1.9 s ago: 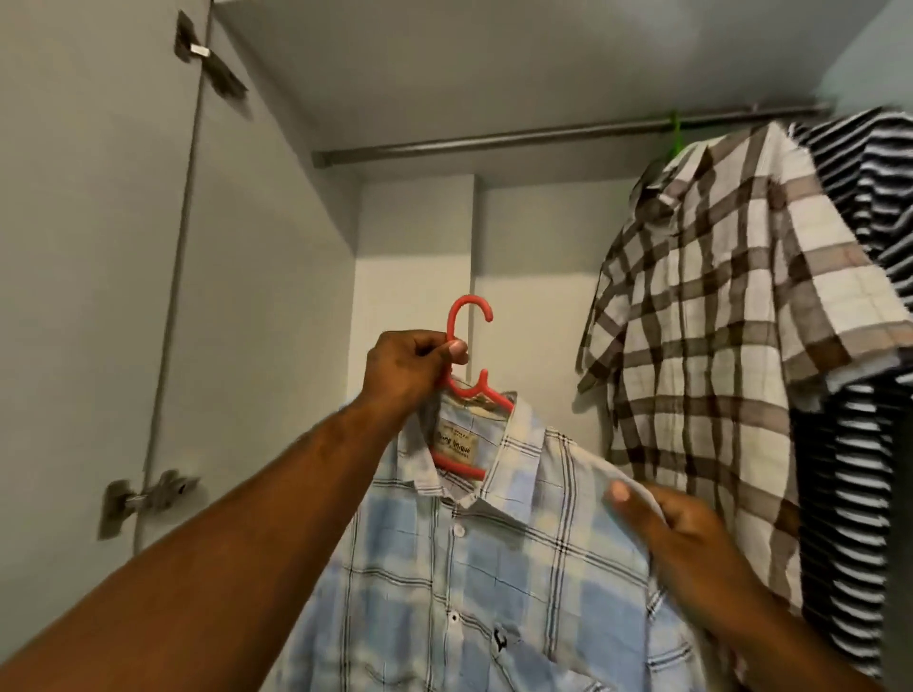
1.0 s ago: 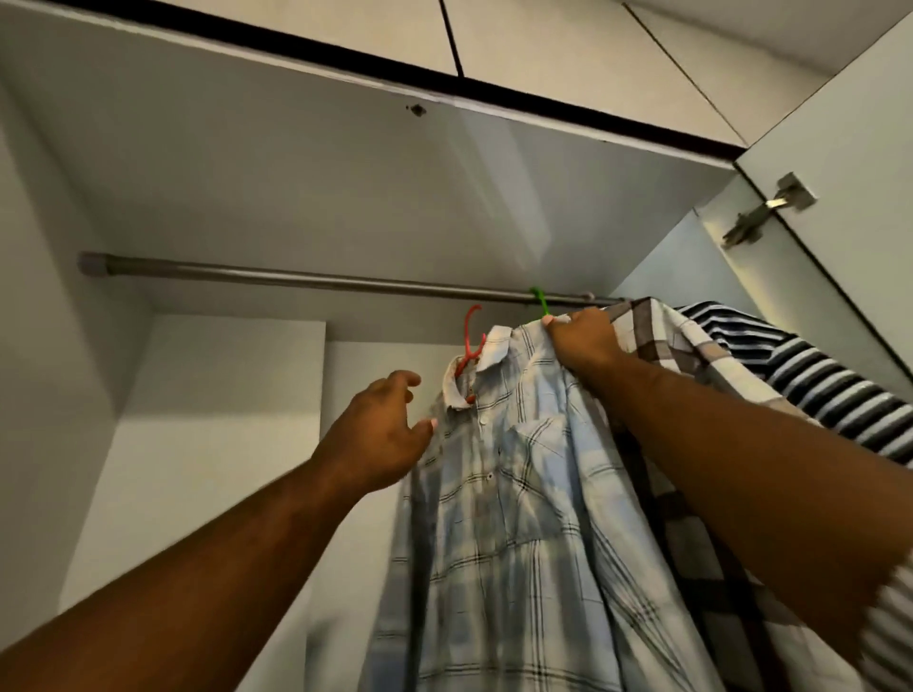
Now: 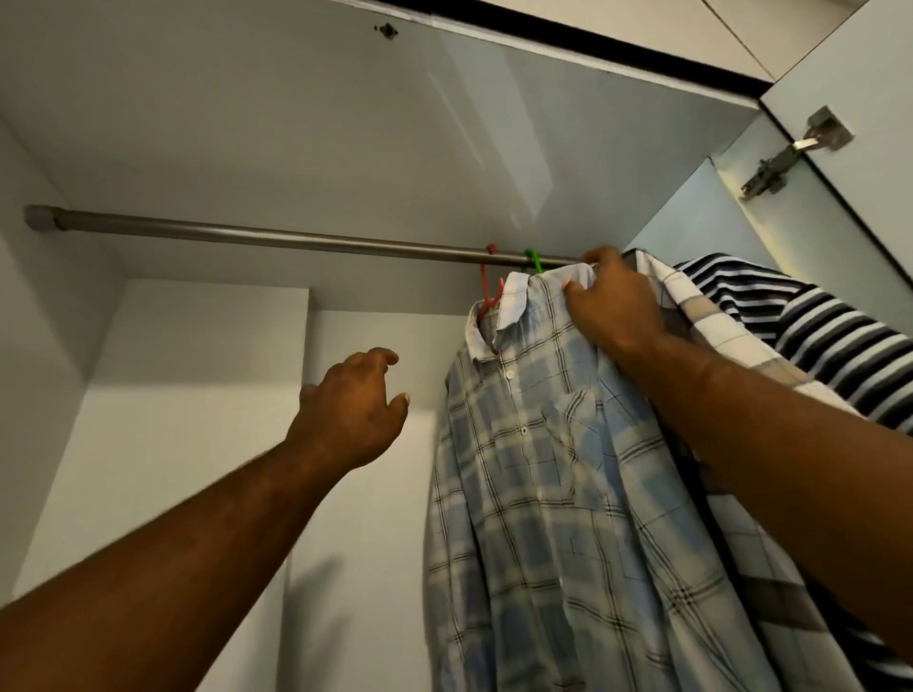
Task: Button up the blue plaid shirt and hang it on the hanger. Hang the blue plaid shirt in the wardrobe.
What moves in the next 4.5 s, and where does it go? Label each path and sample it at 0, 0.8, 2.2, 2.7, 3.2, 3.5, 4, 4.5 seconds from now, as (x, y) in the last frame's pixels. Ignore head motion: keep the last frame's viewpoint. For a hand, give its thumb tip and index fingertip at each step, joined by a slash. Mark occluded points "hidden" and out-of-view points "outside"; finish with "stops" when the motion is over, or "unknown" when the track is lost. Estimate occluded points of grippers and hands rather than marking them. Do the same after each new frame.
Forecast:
blue plaid shirt: (571, 492) (589, 622) hidden hidden hidden hidden hidden hidden
left hand: (407, 389)/(391, 349) outside unknown
right hand: (572, 276)/(586, 257) outside unknown

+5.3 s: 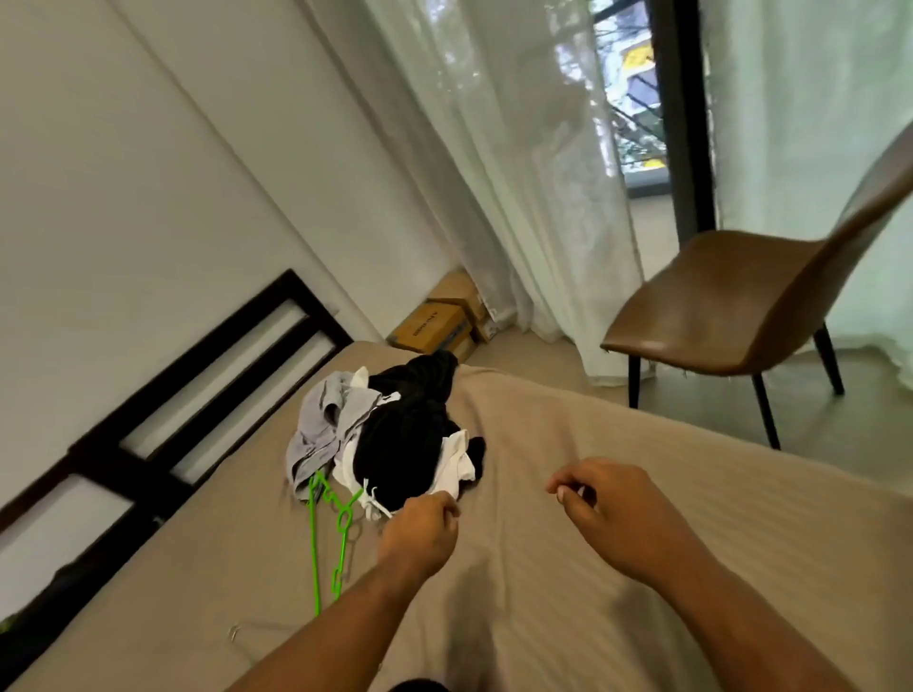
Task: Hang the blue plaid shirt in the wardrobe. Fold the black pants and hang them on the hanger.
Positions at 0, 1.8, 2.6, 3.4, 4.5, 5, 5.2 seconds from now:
black printed pants: (402, 439) (462, 553) (462, 546) (472, 564) (368, 621) (347, 624) (333, 612)
left hand: (448, 513)/(455, 510) outside outside/(463, 631) (360, 580)/(366, 565) outside outside outside
right hand: (560, 486)/(542, 492) outside outside outside outside unknown

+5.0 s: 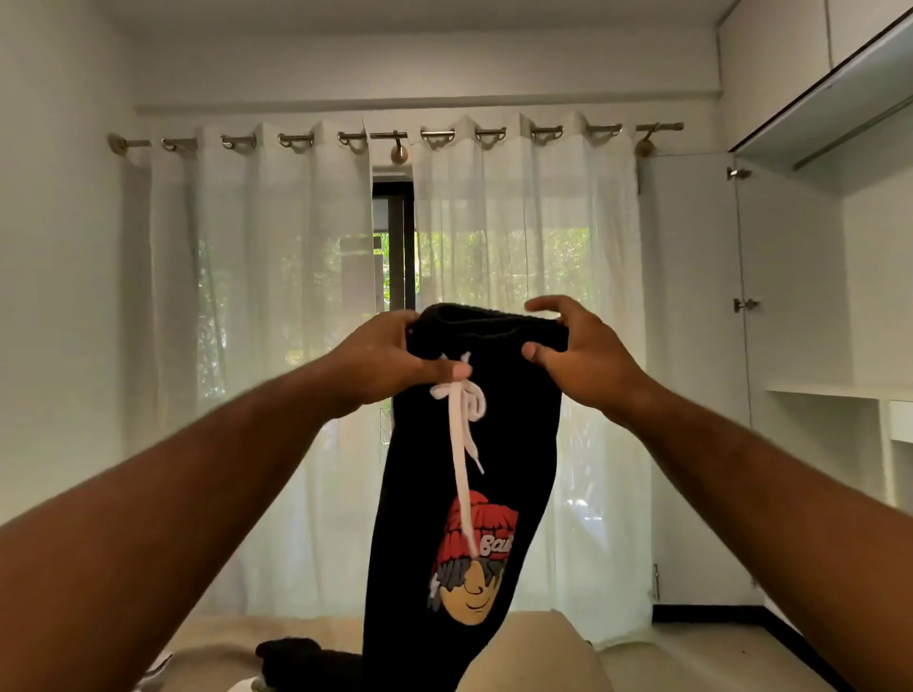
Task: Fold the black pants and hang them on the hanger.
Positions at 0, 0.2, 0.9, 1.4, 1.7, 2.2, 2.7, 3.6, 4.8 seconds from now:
black printed pants: (449, 542) (441, 535) (552, 393) (695, 456) (663, 467) (645, 432) (601, 454) (558, 429) (247, 538)
left hand: (467, 369)/(455, 344) (473, 341)/(473, 326) (530, 403)/(493, 335) (640, 517)/(621, 471) (635, 465)/(628, 438) (569, 501)/(542, 451) (575, 426)/(544, 406) (453, 345)/(528, 344) (249, 363)/(247, 370)
right hand: (522, 346)/(525, 306) (511, 348)/(507, 284) (646, 73)/(663, 35) (680, 126)/(678, 76) (646, 131)/(638, 92) (668, 97)/(674, 57) (577, 135)/(582, 110) (534, 87)/(554, 48) (523, 374)/(531, 394)

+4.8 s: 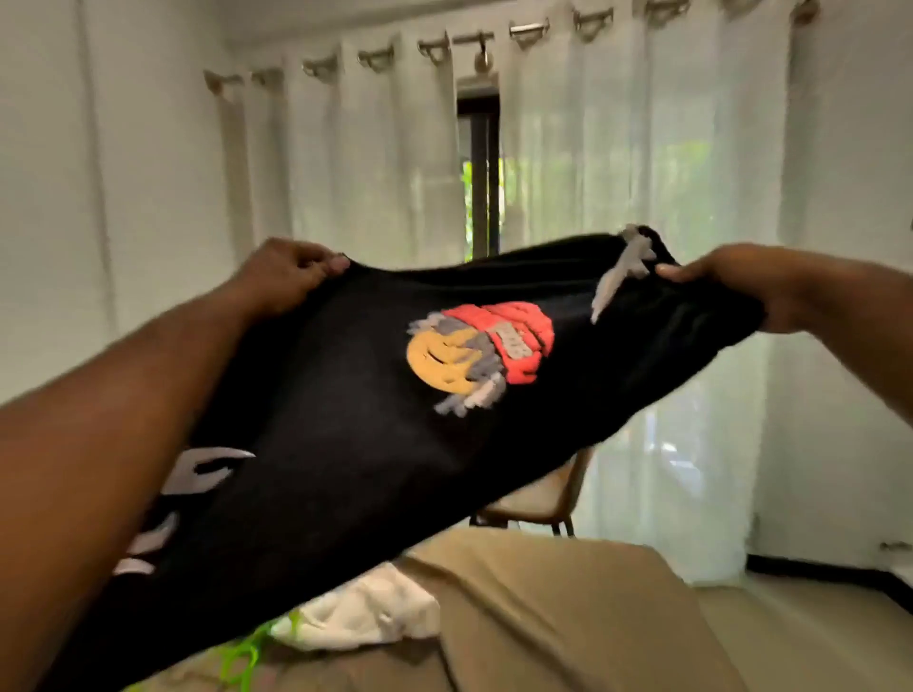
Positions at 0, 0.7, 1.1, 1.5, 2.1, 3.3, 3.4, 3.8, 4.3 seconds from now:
black printed pants: (357, 435) outside outside outside outside outside outside outside outside
left hand: (349, 261)/(347, 272) (590, 628)/(566, 601) (499, 618)/(490, 594) outside outside outside outside outside outside
right hand: (656, 276)/(663, 301) (598, 630)/(592, 614) (615, 630)/(627, 606) (486, 662)/(468, 651) outside/(416, 673) (417, 689)/(398, 666) outside/(398, 687) (390, 622)/(381, 622) (443, 680)/(427, 651)

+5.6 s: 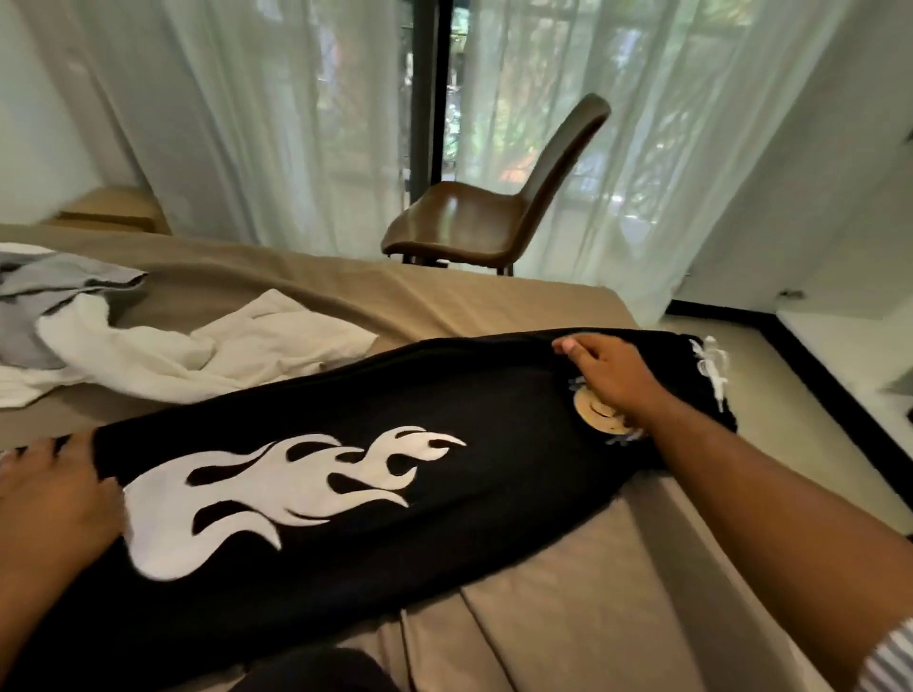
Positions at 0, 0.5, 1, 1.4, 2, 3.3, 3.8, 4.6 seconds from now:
black printed pants: (385, 478) (423, 450) (454, 432) (440, 458) (382, 485) (225, 551) (264, 527) (531, 433)
green plastic hanger: hidden hidden hidden hidden hidden outside outside (213, 355)
left hand: (136, 475)/(101, 454) (610, 489)/(603, 457) (637, 489)/(624, 480) (397, 373)/(388, 363) (263, 483)/(241, 434) outside outside (107, 316)/(167, 316)
right hand: (565, 342)/(555, 348) (693, 378)/(705, 398) (714, 345)/(723, 319) (546, 357)/(537, 337) (361, 485)/(354, 428) outside (67, 680)/outside (519, 380)/(495, 371)

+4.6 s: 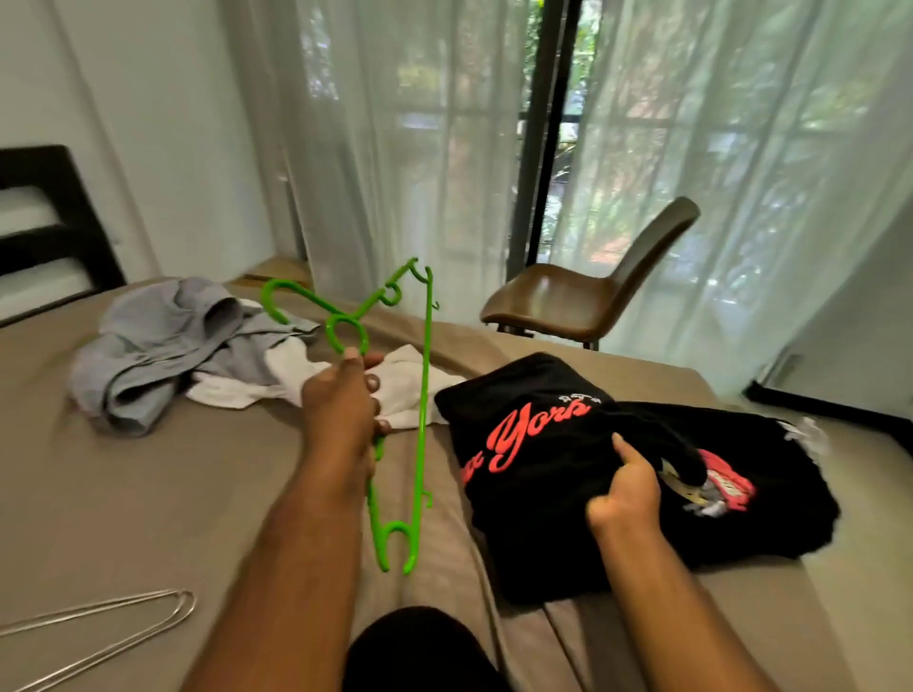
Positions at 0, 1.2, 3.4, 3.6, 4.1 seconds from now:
black printed pants: (613, 478) (594, 469) (516, 448) (518, 424) (903, 341)
green plastic hanger: (388, 385) (470, 382) (635, 361) (694, 317) outside
left hand: (352, 353)/(383, 356) (485, 388)/(482, 380) (467, 388)/(422, 353) (716, 534)/(622, 404) (912, 402)/outside
right hand: (605, 433)/(585, 424) (429, 437)/(426, 434) (654, 333)/(637, 337) (700, 271)/(683, 278) outside

